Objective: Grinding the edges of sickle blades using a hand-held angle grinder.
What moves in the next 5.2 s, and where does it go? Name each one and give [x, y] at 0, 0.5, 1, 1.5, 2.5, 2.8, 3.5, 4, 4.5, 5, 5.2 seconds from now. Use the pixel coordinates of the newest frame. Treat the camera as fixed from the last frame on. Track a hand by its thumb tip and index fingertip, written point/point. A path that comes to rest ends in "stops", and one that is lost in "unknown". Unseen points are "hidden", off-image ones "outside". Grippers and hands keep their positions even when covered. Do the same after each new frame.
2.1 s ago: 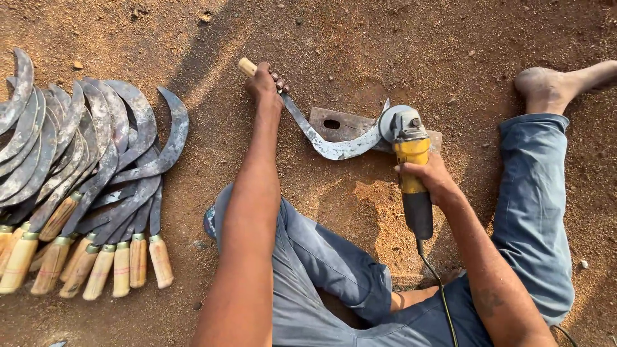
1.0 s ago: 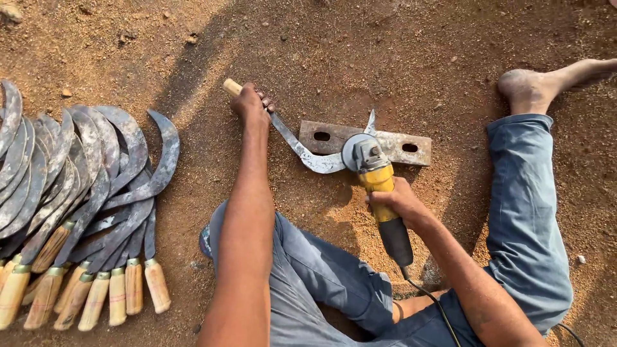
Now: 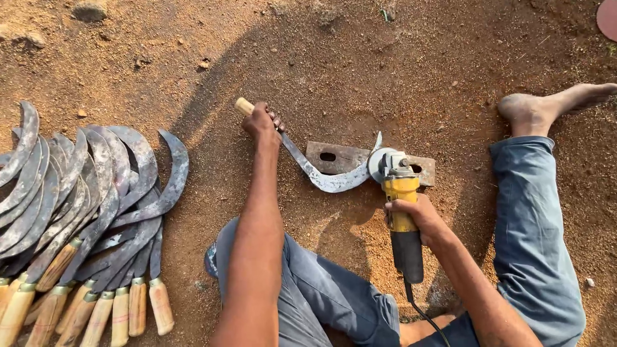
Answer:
curved sickle with wooden handle: [317, 177] [315, 177] [344, 153] [372, 175] [353, 164] [358, 164] [355, 160] [357, 159] [362, 153] [363, 141] [367, 143]
yellow and black angle grinder: [402, 204] [400, 197] [409, 186] [409, 194] [376, 211] [386, 203] [366, 220] [371, 224] [414, 210] [410, 214] [402, 215]
left hand: [265, 105]/[265, 108] [264, 105]/[262, 109] [242, 118]/[259, 123] [300, 207]/[313, 200] [322, 218]/[318, 211] [324, 216]/[317, 209] [319, 212]/[313, 205] [317, 213]/[316, 207] [328, 203]/[317, 203] [351, 209]/[348, 207] [365, 223]/[353, 211]
right hand: [388, 203]/[388, 194] [388, 199]/[388, 192] [395, 184]/[396, 174] [395, 196]/[395, 182] [367, 216]/[367, 207] [374, 206]/[374, 197] [359, 228]/[357, 216] [364, 228]/[362, 217] [404, 206]/[403, 198] [406, 207]/[396, 203] [400, 207]/[387, 204]

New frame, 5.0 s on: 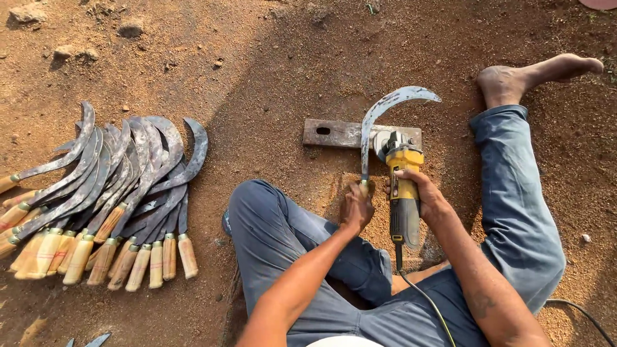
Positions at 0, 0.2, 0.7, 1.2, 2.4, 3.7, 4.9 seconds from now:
curved sickle with wooden handle: [366, 128] [368, 127] [371, 126] [372, 126] [348, 136] [330, 155] [328, 155]
yellow and black angle grinder: [404, 180] [398, 182] [394, 177] [396, 183] [428, 170] [372, 175] [363, 183]
left hand: [360, 191]/[357, 190] [371, 200]/[359, 190] [372, 200]/[364, 193] [373, 199]/[365, 191] [272, 132]/[271, 130] [268, 107]/[270, 116] [270, 108]/[271, 116]
right hand: [399, 172]/[392, 172] [394, 174]/[385, 175] [389, 172]/[382, 174] [390, 176]/[383, 178] [426, 163]/[415, 156] [358, 174]/[358, 168] [353, 178]/[352, 175]

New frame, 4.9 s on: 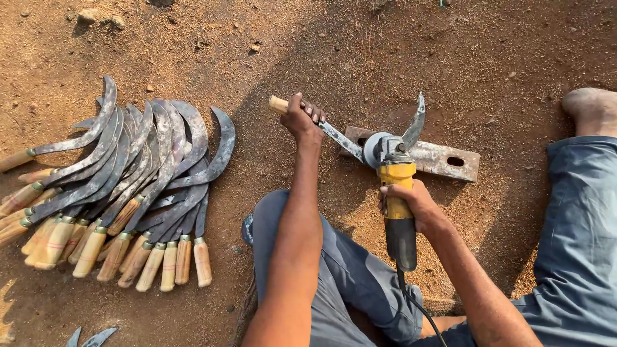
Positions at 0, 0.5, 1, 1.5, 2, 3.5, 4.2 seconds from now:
curved sickle with wooden handle: [361, 154] [361, 145] [358, 152] [385, 163] [372, 156] [357, 157] [352, 157]
yellow and black angle grinder: [397, 195] [399, 185] [396, 176] [424, 186] [414, 168] [394, 192] [390, 197]
left hand: [300, 95]/[301, 104] [299, 87]/[300, 96] [294, 90]/[294, 101] [313, 96]/[315, 109] [302, 91]/[304, 102] [290, 96]/[292, 108] [291, 100]/[293, 112]
right hand: [386, 188]/[385, 183] [386, 181]/[385, 176] [386, 178]/[385, 172] [413, 183]/[407, 181] [409, 153]/[399, 147] [380, 189]/[381, 183] [376, 194]/[376, 189]

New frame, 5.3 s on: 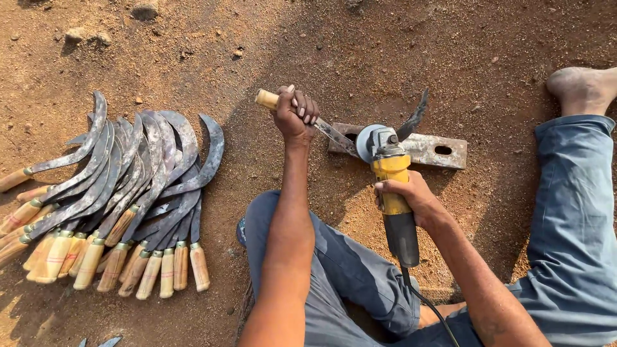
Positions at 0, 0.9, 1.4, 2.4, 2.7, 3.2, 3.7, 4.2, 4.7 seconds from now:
curved sickle with wooden handle: [352, 148] [356, 152] [354, 151] [345, 151] [346, 139] [354, 132] [346, 134] [358, 134] [351, 154]
yellow and black angle grinder: [393, 188] [406, 182] [394, 188] [439, 172] [419, 181] [415, 179] [416, 179] [424, 183] [439, 194]
left hand: [290, 90]/[292, 101] [292, 90]/[294, 103] [293, 90]/[295, 103] [313, 45]/[311, 57] [348, 15]/[348, 27] [366, 8]/[366, 26] [356, 5]/[361, 23] outside/[382, 16] [393, 33]/[389, 38]
right hand: [379, 186]/[379, 177] [389, 183]/[392, 172] [381, 184]/[379, 176] [422, 168]/[423, 160] [406, 177]/[404, 171] [405, 172]/[401, 168] [403, 171]/[402, 167] [411, 178]/[410, 175] [426, 187]/[427, 182]

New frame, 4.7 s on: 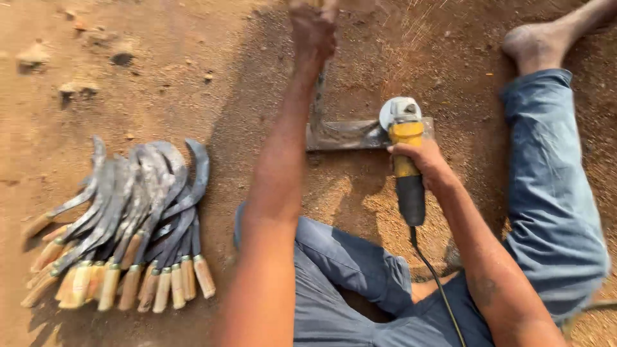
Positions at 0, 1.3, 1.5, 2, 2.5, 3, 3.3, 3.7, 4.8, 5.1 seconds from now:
curved sickle with wooden handle: [317, 131] [331, 122] [330, 125] [337, 126] [338, 127] [337, 126] [336, 125] [338, 123] [336, 116] [331, 113]
yellow and black angle grinder: [407, 154] [400, 148] [379, 154] [373, 145] [376, 149] [371, 154] [367, 155] [396, 138] [381, 135] [392, 129]
left hand: [330, 4]/[328, 10] [353, 174]/[351, 179] [348, 177]/[347, 184] [353, 182]/[349, 187] [356, 183]/[355, 192] [355, 183]/[355, 189] [356, 185]/[354, 188] [356, 180]/[353, 187] [357, 173]/[355, 180] [356, 167]/[354, 179]
right hand: [392, 149]/[394, 145] [387, 142]/[388, 134] [365, 153]/[367, 145] [358, 147]/[360, 144] [361, 147]/[363, 143] [357, 155]/[358, 151] [354, 155]/[355, 151] [379, 130]/[382, 129] [367, 130]/[369, 128] [380, 122]/[383, 120]

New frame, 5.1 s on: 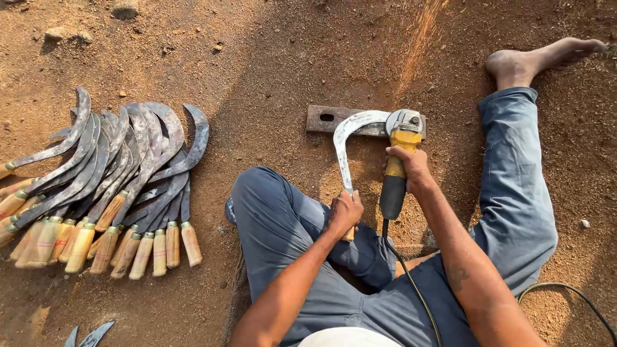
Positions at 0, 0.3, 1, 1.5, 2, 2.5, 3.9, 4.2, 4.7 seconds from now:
curved sickle with wooden handle: [339, 137] [338, 136] [345, 141] [350, 145] [343, 143] [350, 148] [329, 169] [330, 170] [324, 174]
yellow and black angle grinder: [399, 159] [392, 159] [406, 148] [396, 171] [427, 172] [445, 173] [408, 166] [405, 175] [387, 182]
right hand: [388, 151]/[391, 149] [377, 152]/[379, 149] [387, 157]/[385, 148] [383, 165]/[384, 164] [415, 163]/[417, 161] [435, 165]/[436, 161] [394, 164]/[395, 159] [391, 170]/[393, 164] [379, 179]/[379, 179]

